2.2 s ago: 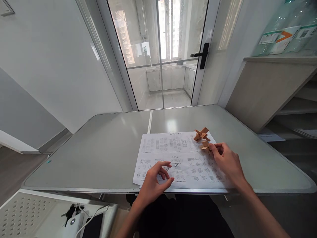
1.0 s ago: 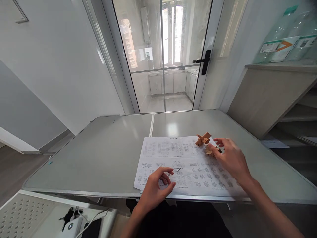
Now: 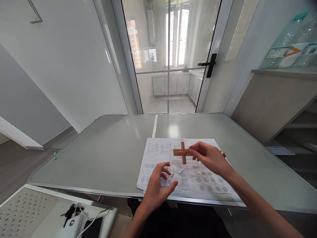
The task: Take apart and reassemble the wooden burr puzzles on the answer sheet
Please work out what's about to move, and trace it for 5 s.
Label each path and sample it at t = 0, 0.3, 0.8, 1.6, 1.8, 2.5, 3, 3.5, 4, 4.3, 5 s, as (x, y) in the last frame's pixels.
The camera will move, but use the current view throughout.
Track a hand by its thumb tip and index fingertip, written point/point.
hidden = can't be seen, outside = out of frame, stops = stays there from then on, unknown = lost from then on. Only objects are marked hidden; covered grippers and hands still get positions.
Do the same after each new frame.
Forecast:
reddish wooden puzzle piece with notched slot: (183, 152) (173, 170) (173, 176) (173, 174) (173, 174) (172, 176) (174, 176) (175, 179) stops
reddish wooden puzzle piece with closed slot: (183, 153) (174, 171) (173, 177) (174, 174) (174, 175) (173, 177) (173, 176) (176, 178) stops
left hand: (176, 183)/(171, 165) (180, 188)/(166, 158) (181, 195)/(172, 163) (181, 194)/(171, 159) (180, 191)/(169, 159) (181, 196)/(171, 162) (181, 194)/(172, 162) (183, 196)/(174, 163) (184, 197)/(174, 165) (185, 200)/(175, 166) (185, 198)/(180, 173)
right hand: (188, 150)/(190, 151) (180, 165)/(180, 167) (179, 170)/(180, 173) (181, 170)/(181, 173) (182, 173)/(182, 174) (181, 179)/(178, 179) (185, 180)/(180, 172) (184, 173)/(181, 174) (185, 173)/(183, 174) (183, 177)/(184, 179) (184, 177)/(185, 178)

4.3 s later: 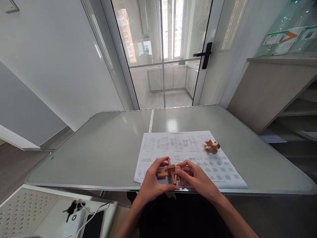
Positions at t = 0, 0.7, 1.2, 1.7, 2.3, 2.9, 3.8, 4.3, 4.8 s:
reddish wooden puzzle piece with notched slot: (168, 173) (168, 173) (169, 173) (172, 165) (174, 160) (174, 161) (176, 162) (174, 164) (174, 165)
reddish wooden puzzle piece with side notch: (171, 169) (171, 167) (171, 170) (169, 175) (151, 149) (151, 147) (152, 144) stops
reddish wooden puzzle piece with closed slot: (172, 173) (172, 173) (172, 171) (173, 162) (176, 161) (175, 162) (164, 161) (149, 154) (150, 154)
left hand: (180, 191)/(170, 159) (179, 189)/(175, 166) (180, 189)/(178, 169) (175, 180)/(174, 176) (153, 146)/(152, 144) (161, 149)/(160, 139) (169, 175)/(165, 148) (158, 157)/(146, 144) (157, 155)/(145, 145)
right hand: (177, 169)/(178, 171) (178, 169)/(180, 170) (178, 170)/(181, 171) (180, 165)/(182, 167) (183, 162)/(184, 164) (182, 162)/(183, 165) (187, 160)/(186, 164) (184, 161)/(184, 165) (184, 162)/(183, 166)

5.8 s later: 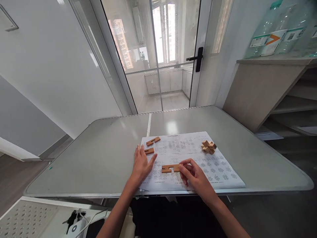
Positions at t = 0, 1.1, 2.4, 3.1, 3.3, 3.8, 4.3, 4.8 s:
reddish wooden puzzle piece with notched slot: (171, 169) (172, 167) (151, 150) stops
reddish wooden puzzle piece with closed slot: (148, 151) (154, 144) stops
light wooden notched puzzle piece: (209, 147) (209, 147) (209, 147) (209, 147) (209, 147) (198, 155) (179, 165) (175, 165)
left hand: (154, 154)/(143, 145) (166, 161)/(170, 159) (149, 148)/(144, 146) (148, 148)/(144, 145) (149, 149)/(144, 143) (175, 160)/(171, 152) (184, 170)/(184, 163) (177, 166)/(179, 171)
right hand: (180, 165)/(181, 168) (180, 164)/(180, 167) (180, 166)/(178, 166) (216, 152)/(216, 150) (213, 151)/(215, 145) (201, 155)/(204, 157) (185, 164)/(186, 168) (182, 166)/(182, 168)

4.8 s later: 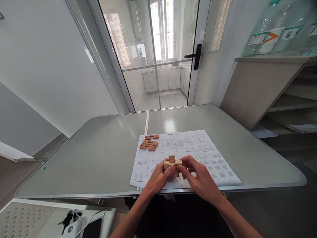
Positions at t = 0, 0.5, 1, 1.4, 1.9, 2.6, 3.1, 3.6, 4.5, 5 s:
light wooden notched puzzle piece: (173, 164) (171, 165) (169, 166) (168, 166) (170, 164) (168, 155) (170, 157) (172, 157) (176, 156) (188, 152)
light wooden notched puzzle block: hidden hidden hidden hidden hidden (168, 165) (170, 166) (169, 165) (166, 163) (179, 169)
left hand: (174, 165)/(177, 170) (168, 161)/(176, 178) (168, 162)/(175, 180) (164, 163)/(176, 175) (166, 157)/(173, 164) (164, 155)/(168, 161) (166, 157)/(170, 160) (166, 157)/(170, 155) (169, 160)/(168, 153) (179, 164)/(175, 169)
right hand: (180, 165)/(180, 167) (178, 167)/(176, 165) (176, 166)/(174, 165) (173, 170)/(171, 164) (176, 168)/(173, 160) (186, 164)/(185, 160) (176, 167)/(175, 165) (172, 166)/(173, 171) (180, 163)/(181, 167) (192, 156)/(193, 158)

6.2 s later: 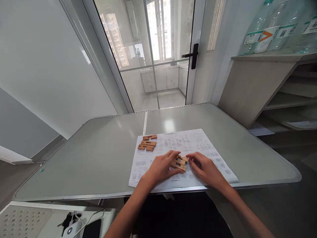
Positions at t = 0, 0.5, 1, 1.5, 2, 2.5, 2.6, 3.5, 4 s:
light wooden notched puzzle piece: (183, 159) (162, 156) (145, 154) stops
light wooden notched puzzle piece: (179, 163) (161, 161) (143, 158) stops
light wooden notched puzzle block: (179, 167) (162, 165) (143, 162) stops
left hand: (184, 173)/(183, 155) (166, 169)/(162, 153) (147, 166)/(144, 151) (144, 162)/(139, 149) (139, 164)/(134, 153) (134, 158)/(132, 153) (134, 156)/(133, 151) (144, 149)/(148, 140) unknown

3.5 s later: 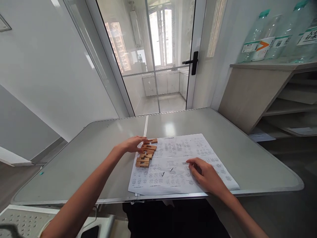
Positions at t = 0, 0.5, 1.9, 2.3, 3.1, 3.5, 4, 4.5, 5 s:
reddish wooden puzzle piece with notched slot: (148, 151) hidden (187, 170) (197, 156) (197, 158) (193, 157) (180, 162) stops
reddish wooden puzzle piece with side notch: (151, 141) hidden (165, 157) (168, 152) (175, 149) stops
reddish wooden puzzle piece with closed slot: (150, 147) hidden (182, 158) (182, 158) (183, 156) (175, 156) (171, 156) (175, 159) (180, 162)
right hand: (190, 165)/(187, 165) (191, 165)/(186, 165) (190, 171)/(193, 172) (197, 160)/(198, 163) (196, 161)/(197, 163) (194, 161)/(193, 165) (180, 165)/(180, 173) (182, 165)/(183, 173) (183, 166)/(186, 177)

